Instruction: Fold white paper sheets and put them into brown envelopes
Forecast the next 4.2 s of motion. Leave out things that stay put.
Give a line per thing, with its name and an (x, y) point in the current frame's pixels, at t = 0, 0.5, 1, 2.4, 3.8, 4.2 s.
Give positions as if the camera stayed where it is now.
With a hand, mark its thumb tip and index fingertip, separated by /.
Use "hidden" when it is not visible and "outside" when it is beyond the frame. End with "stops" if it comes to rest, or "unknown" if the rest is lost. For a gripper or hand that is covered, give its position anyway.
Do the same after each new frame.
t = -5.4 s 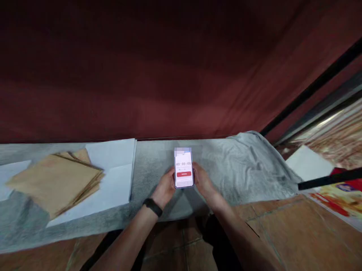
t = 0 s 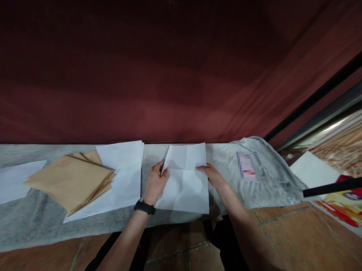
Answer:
left hand: (167, 171)/(167, 165) (168, 171)/(163, 163) (162, 172)/(159, 161) (181, 188)/(183, 174) (173, 158)/(169, 150) (175, 164)/(172, 155)
right hand: (197, 169)/(196, 167) (196, 166)/(196, 164) (201, 167)/(202, 158) (180, 183)/(179, 171) (188, 153)/(190, 146) (200, 163)/(199, 158)

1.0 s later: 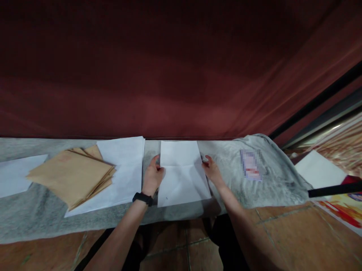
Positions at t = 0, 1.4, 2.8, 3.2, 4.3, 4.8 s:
left hand: (163, 169)/(159, 158) (182, 185)/(184, 171) (174, 155)/(170, 147) (176, 161)/(174, 152) (184, 167)/(182, 156) (177, 177)/(178, 163)
right hand: (203, 165)/(204, 155) (181, 180)/(180, 168) (189, 150)/(192, 143) (201, 160)/(200, 156) (189, 159)/(191, 150) (183, 179)/(184, 166)

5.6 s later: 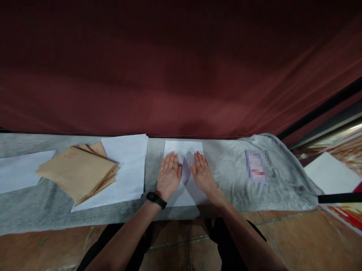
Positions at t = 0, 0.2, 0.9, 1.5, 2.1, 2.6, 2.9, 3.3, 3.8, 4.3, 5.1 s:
left hand: (179, 169)/(176, 157) (185, 163)/(187, 151) (174, 152)/(170, 144) (184, 174)/(185, 160) (174, 176)/(166, 162) (185, 189)/(186, 174) (186, 189)/(186, 175) (187, 190)/(186, 175) (179, 186)/(174, 172) (185, 183)/(186, 169) (183, 176)/(183, 164)
right hand: (191, 166)/(193, 156) (182, 153)/(182, 148) (193, 151)/(198, 144) (184, 169)/(186, 158) (193, 177)/(199, 164) (186, 184)/(186, 170) (190, 182)/(192, 168) (193, 180)/(198, 165) (198, 177)/(203, 165) (190, 179)/(190, 166) (189, 177)/(189, 165)

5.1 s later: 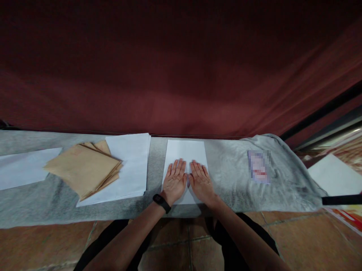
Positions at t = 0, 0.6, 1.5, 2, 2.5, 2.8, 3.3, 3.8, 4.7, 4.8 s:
white paper sheet with blue drawing: (186, 169) (186, 169) (187, 171) (188, 161) (187, 169) (181, 182) (182, 168) stops
left hand: (185, 175)/(185, 163) (186, 170)/(186, 159) (170, 158)/(165, 154) (171, 155)/(166, 161) (163, 165)/(164, 163) (163, 183)/(168, 180) (161, 172)/(160, 173) (177, 171)/(178, 161) (180, 169)/(173, 157) (180, 170)/(172, 158)
right hand: (191, 176)/(191, 164) (191, 173)/(190, 162) (208, 162)/(207, 158) (209, 153)/(208, 156) (214, 161)/(211, 162) (205, 181)/(195, 182) (204, 175)/(202, 175) (191, 169)/(189, 160) (187, 167)/(193, 156) (189, 166)/(195, 156)

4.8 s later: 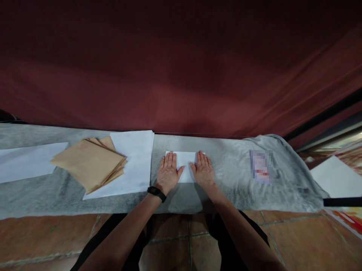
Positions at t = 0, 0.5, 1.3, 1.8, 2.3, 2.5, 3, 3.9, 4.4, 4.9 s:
left hand: (182, 167)/(175, 155) (182, 168)/(177, 156) (181, 169)/(179, 157) (178, 170)/(174, 158) (185, 178)/(187, 164) (183, 177)/(185, 164) (178, 174)/(173, 161) (184, 177)/(182, 164) (180, 181)/(175, 166) (178, 183)/(175, 169)
right hand: (192, 164)/(198, 154) (197, 164)/(202, 155) (187, 165)/(191, 155) (194, 164)/(201, 155) (185, 169)/(185, 160) (187, 169)/(188, 159) (196, 168)/(201, 158) (189, 164)/(193, 154) (200, 168)/(205, 158) (206, 174)/(210, 163)

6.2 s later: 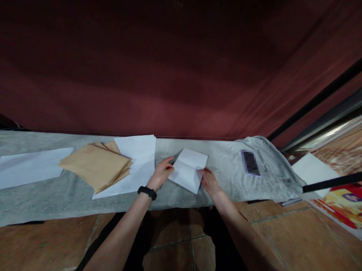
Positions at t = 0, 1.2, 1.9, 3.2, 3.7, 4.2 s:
left hand: (174, 169)/(176, 159) (185, 171)/(182, 160) (177, 171)/(171, 160) (183, 182)/(178, 168) (183, 174)/(179, 163) (182, 167)/(177, 158)
right hand: (198, 168)/(197, 168) (187, 165)/(187, 157) (198, 163)/(201, 155) (199, 164)/(201, 155) (198, 166)/(199, 157) (192, 165)/(194, 156)

